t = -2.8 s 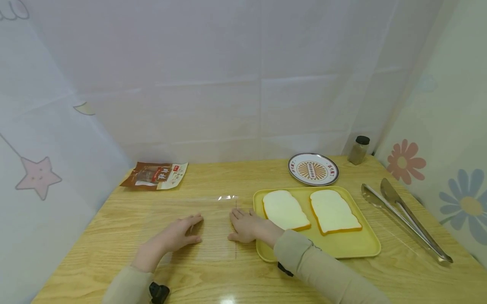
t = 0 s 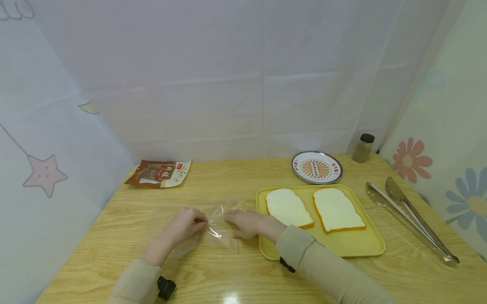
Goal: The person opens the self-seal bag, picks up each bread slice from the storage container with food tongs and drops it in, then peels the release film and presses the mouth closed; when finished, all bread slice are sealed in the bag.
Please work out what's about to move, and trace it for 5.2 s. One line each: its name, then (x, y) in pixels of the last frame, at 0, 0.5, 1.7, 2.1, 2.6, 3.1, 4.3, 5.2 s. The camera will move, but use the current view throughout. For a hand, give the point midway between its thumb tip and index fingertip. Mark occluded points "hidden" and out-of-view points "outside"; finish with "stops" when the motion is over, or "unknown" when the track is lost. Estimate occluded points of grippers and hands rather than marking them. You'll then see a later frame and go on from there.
left hand: (202, 225) (201, 222) (200, 223) (198, 212) (201, 214) (198, 220) (194, 222) (193, 221)

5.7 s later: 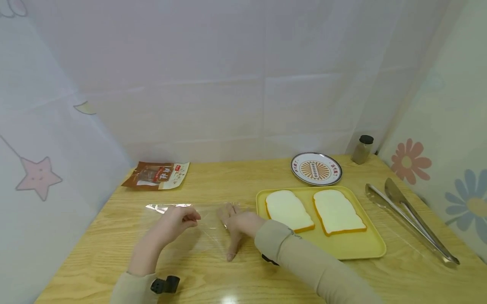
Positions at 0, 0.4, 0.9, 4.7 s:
right hand: (216, 233) (219, 233) (225, 228) unknown

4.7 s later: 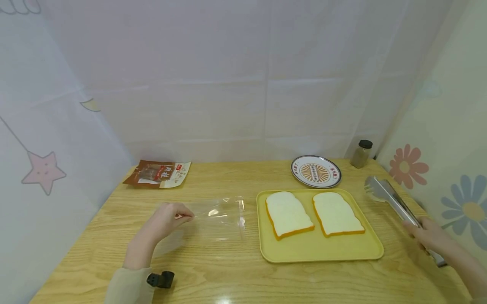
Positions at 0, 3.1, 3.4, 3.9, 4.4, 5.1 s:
metal food tongs: hidden hidden (366, 246) (360, 237) (361, 237) (368, 227)
white bread slice: (338, 214) (338, 214) (338, 214) (338, 210) (338, 209) (336, 199)

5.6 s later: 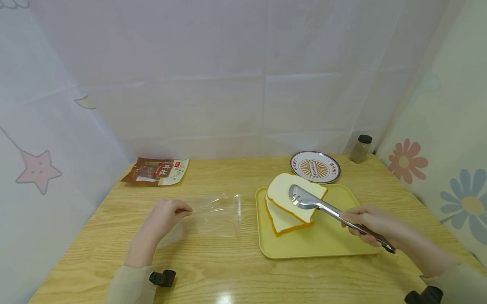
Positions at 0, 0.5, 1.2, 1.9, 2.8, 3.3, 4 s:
metal food tongs: (336, 214) (305, 210) (285, 215) (273, 217) (257, 217) (249, 218) (237, 218)
white bread slice: (295, 196) (265, 203) (247, 214) (235, 218) (218, 217) (212, 219) (202, 218)
left hand: (185, 213) (185, 213) (187, 213) (189, 214) (192, 214) (194, 214) (196, 213)
right hand: (336, 223) (305, 217) (287, 221) (275, 221) (258, 221) (250, 222) (235, 221)

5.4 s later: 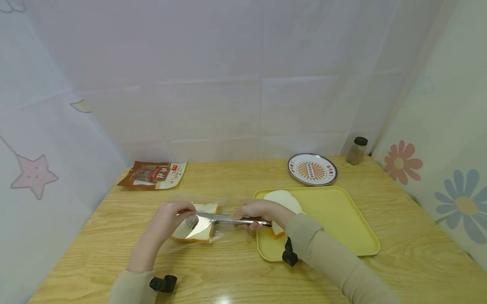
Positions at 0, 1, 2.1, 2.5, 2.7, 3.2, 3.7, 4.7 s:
metal food tongs: (228, 220) (254, 211) (333, 226) (341, 246) (344, 254) (347, 263) (334, 262) (319, 247)
left hand: (189, 214) (179, 210) (183, 214) stops
right hand: (227, 224) (254, 215) (330, 234) (338, 254) (340, 262) (348, 277) (336, 278) (315, 259)

